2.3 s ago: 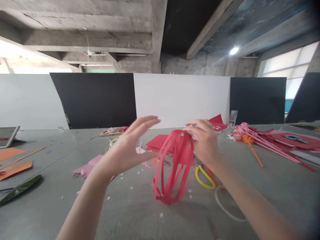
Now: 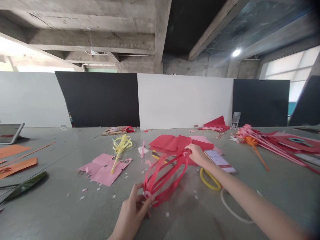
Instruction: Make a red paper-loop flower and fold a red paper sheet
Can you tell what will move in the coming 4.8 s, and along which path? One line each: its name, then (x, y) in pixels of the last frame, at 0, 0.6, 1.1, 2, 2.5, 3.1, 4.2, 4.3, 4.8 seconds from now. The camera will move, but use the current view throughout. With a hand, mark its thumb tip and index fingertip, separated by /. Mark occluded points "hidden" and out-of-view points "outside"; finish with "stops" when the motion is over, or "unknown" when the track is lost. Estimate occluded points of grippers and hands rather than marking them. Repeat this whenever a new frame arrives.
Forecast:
red paper-loop flower: (166, 178) (164, 173) (166, 178) (170, 185) (170, 186) (182, 160) (167, 206) (167, 205) (169, 200)
left hand: (153, 195)/(146, 190) (144, 185)/(143, 181) (146, 191)/(144, 185) (153, 206)/(152, 200) (150, 208)/(154, 210) (111, 170)/(116, 158) (137, 180)/(143, 176) (139, 179)/(145, 175) (157, 164)/(159, 163)
right hand: (184, 151)/(183, 147) (182, 152)/(182, 149) (188, 160)/(184, 150) (160, 196)/(161, 203) (159, 202)/(162, 210) (184, 147)/(187, 153) (186, 234)/outside (186, 234)/outside (187, 223)/(182, 226)

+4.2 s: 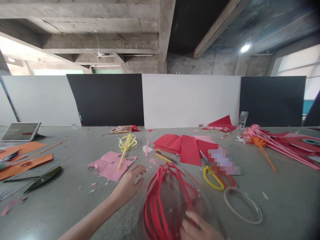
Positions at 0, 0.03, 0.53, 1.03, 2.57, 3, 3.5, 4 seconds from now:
red paper-loop flower: (170, 201) (170, 201) (172, 196) (172, 192) (169, 176) stops
left hand: (142, 176)/(148, 173) (143, 175)/(149, 172) (161, 162)/(163, 161) unknown
right hand: (187, 229)/(181, 236) (187, 228)/(181, 235) (188, 219)/(184, 221) (186, 220)/(183, 223) unknown

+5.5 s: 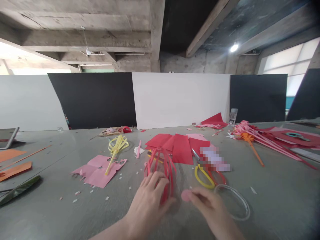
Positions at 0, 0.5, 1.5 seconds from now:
red paper-loop flower: (161, 170) (159, 167) (160, 188)
small pink paper circle: (186, 195) (190, 183) hidden
left hand: (172, 199)/(173, 191) (153, 185)/(162, 171) (167, 145)/(167, 143)
right hand: (189, 196)/(185, 196) (193, 182)/(189, 183) (199, 215)/(191, 216)

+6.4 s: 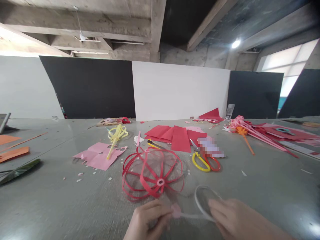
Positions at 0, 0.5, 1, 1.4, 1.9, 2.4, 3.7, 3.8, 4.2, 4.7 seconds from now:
white tape roll: (210, 203) (211, 196) (214, 196) (207, 197) (208, 197) (207, 197) (206, 190) stops
small pink paper circle: (175, 211) (176, 210) (177, 210) hidden hidden hidden (180, 217) stops
left hand: (169, 213)/(176, 219) (168, 217)/(176, 221) (173, 227)/(180, 217) (181, 236)/(180, 219) (181, 236)/(179, 218) (180, 233)/(179, 219) (173, 225)/(176, 227) (173, 224)/(177, 224) (173, 225)/(177, 225) (173, 225)/(180, 224)
right hand: (223, 219)/(215, 227) (222, 207)/(217, 210) (194, 192)/(192, 195) (204, 189)/(200, 192) (199, 186)/(191, 167) (189, 186)/(194, 198) (181, 204)/(187, 215) (180, 204)/(186, 214) (182, 208)/(184, 214) (184, 207)/(184, 213)

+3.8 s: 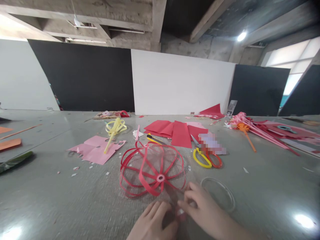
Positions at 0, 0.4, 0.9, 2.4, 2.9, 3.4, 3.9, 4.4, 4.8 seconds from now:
small pink paper circle: (181, 214) (180, 215) (180, 215) (174, 218) (172, 219) (173, 222) (173, 223) (172, 219) (169, 216)
left hand: (173, 221)/(177, 221) (173, 223)/(177, 223) (174, 223)/(180, 221) (167, 217)/(171, 218) (175, 213)/(170, 222) (176, 216)/(170, 224) (177, 215)/(171, 225) (175, 218)/(172, 229) (173, 223)/(170, 232)
right hand: (180, 201)/(186, 211) (182, 204)/(184, 210) (184, 204)/(184, 210) (183, 207)/(185, 216) (175, 213)/(182, 223) (175, 215)/(181, 223) (175, 216)/(181, 227) (177, 214)/(179, 223) (178, 216)/(180, 225)

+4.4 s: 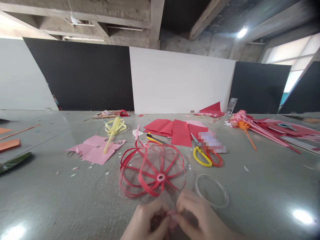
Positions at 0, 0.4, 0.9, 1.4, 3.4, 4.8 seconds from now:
white tape roll: (212, 191) (212, 191) (212, 191) (212, 191) (205, 201) (213, 194)
small pink paper circle: (172, 219) (170, 216) (169, 216) (170, 215) (166, 205) hidden
left hand: (175, 218)/(172, 229) (173, 223)/(170, 232) (172, 216)/(167, 233) (172, 220)/(169, 233) (172, 200)/(169, 218) unknown
right hand: (177, 214)/(180, 223) (179, 216)/(181, 225) (180, 213)/(180, 225) (181, 210)/(181, 222) (187, 239)/outside (207, 178)/(191, 165)

